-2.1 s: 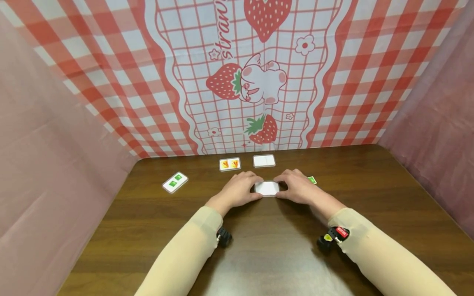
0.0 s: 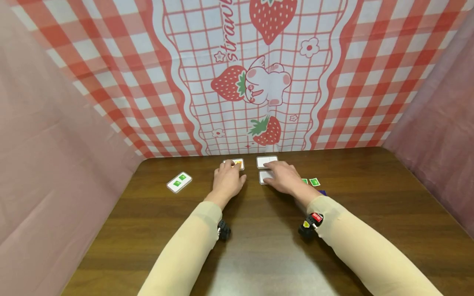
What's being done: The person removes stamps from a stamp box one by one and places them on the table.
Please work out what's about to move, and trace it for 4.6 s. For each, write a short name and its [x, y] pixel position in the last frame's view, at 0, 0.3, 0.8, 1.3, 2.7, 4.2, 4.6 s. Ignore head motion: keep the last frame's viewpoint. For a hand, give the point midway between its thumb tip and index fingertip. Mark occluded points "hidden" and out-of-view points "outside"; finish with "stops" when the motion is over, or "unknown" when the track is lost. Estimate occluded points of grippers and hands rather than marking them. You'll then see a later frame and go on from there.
stamp box base with white insert: [235, 164] [234, 165] [234, 164] [235, 170] [235, 183] [241, 188] [245, 192]
clear plastic lid: [235, 164] [234, 164] [234, 164] [235, 169] [235, 182] [241, 187] [245, 191]
yellow and red stamp: [239, 164] [239, 165] [239, 164] [240, 170] [238, 187] [243, 185] [248, 190]
yellow and red stamp: [229, 165] [229, 165] [229, 165] [230, 169] [234, 179] [237, 192] [238, 196]
left hand: [248, 169] [245, 170] [240, 172] [241, 178] [240, 190] [243, 192] [247, 196]
right hand: [268, 171] [261, 173] [251, 173] [250, 176] [250, 191] [263, 193] [266, 195]

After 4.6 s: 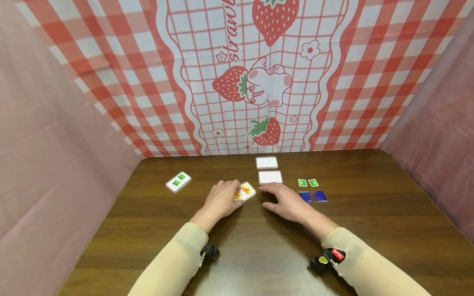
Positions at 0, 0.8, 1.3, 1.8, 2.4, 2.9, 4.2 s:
stamp box base with white insert: [244, 192] [256, 202] [259, 204] stops
clear plastic lid: [244, 191] [255, 202] [259, 203] [259, 203] [260, 203] [260, 202] [243, 191]
yellow and red stamp: [247, 190] [261, 202] [263, 203] stops
yellow and red stamp: [238, 196] [249, 202] [253, 203] stops
left hand: [247, 196] [257, 205] [253, 209] [253, 210] [253, 210] [254, 209] [237, 197]

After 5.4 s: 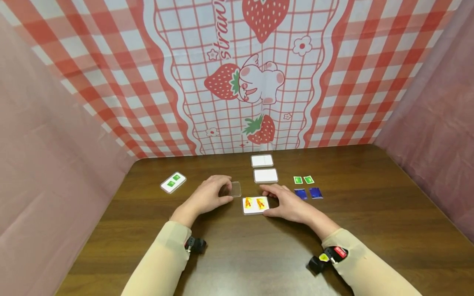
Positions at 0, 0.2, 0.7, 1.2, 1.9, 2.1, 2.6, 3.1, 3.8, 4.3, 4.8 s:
yellow and red stamp: [261, 204] [261, 203] [261, 203] [261, 203] [261, 203] [261, 203] [261, 202] [262, 200] [273, 202] [298, 204] [304, 209]
left hand: [236, 194] [244, 191] [254, 198] [255, 203] stops
right hand: [265, 199] [265, 199] [265, 199] [264, 199] [265, 202] [266, 202] [267, 200] [267, 199] [280, 197] [304, 198] [309, 204]

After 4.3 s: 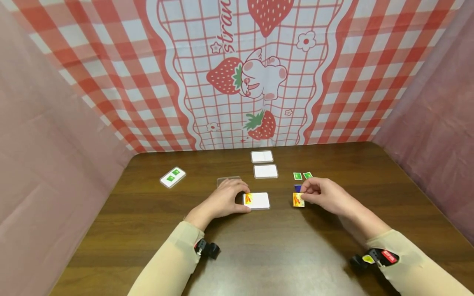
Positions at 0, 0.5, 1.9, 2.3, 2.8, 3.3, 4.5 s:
yellow and red stamp: [298, 200] [305, 205] stops
yellow and red stamp: [248, 198] [248, 198] [248, 198] [248, 198] [249, 197] [250, 197] [262, 191]
right hand: [304, 194] [310, 200] [296, 192] [273, 191] [258, 195] [258, 195] [270, 187]

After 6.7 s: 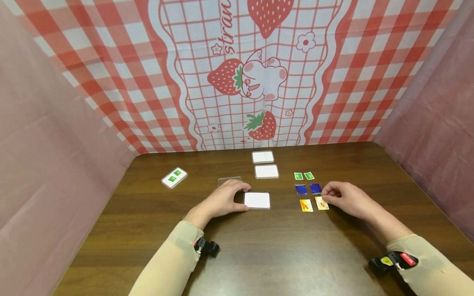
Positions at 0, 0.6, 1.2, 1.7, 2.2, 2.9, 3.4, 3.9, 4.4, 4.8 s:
clear plastic lid: [228, 181] [228, 181] [228, 181] [228, 181] [232, 183] [232, 183] [241, 186] [256, 196] stops
left hand: [254, 198] [254, 198] [246, 188] [235, 183] [233, 183] [231, 181] [240, 185] [253, 195] [257, 197] [257, 198]
right hand: [325, 197] [324, 198] [311, 191] [284, 193] [270, 197] stops

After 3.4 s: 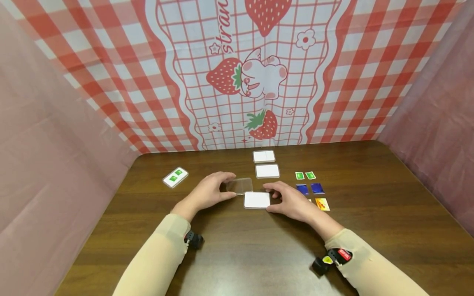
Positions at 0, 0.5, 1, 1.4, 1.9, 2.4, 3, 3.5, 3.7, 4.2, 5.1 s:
stamp box base with white insert: [257, 200] [257, 199] [257, 200] [257, 199] [257, 199] [257, 199] [264, 198] [268, 192] [269, 190] stops
clear plastic lid: [239, 186] [254, 196] [256, 198] [257, 199] [257, 198] [257, 198] [264, 197] [268, 192] [269, 189] stops
left hand: [240, 185] [253, 194] [257, 197] [257, 198] [259, 198] [258, 197] [259, 198] [265, 191] [266, 189] [266, 188] [245, 183]
right hand: [269, 196] [268, 196] [269, 197] [269, 198] [269, 199] [268, 198] [276, 197] [281, 191] [282, 189] [281, 186] [269, 183]

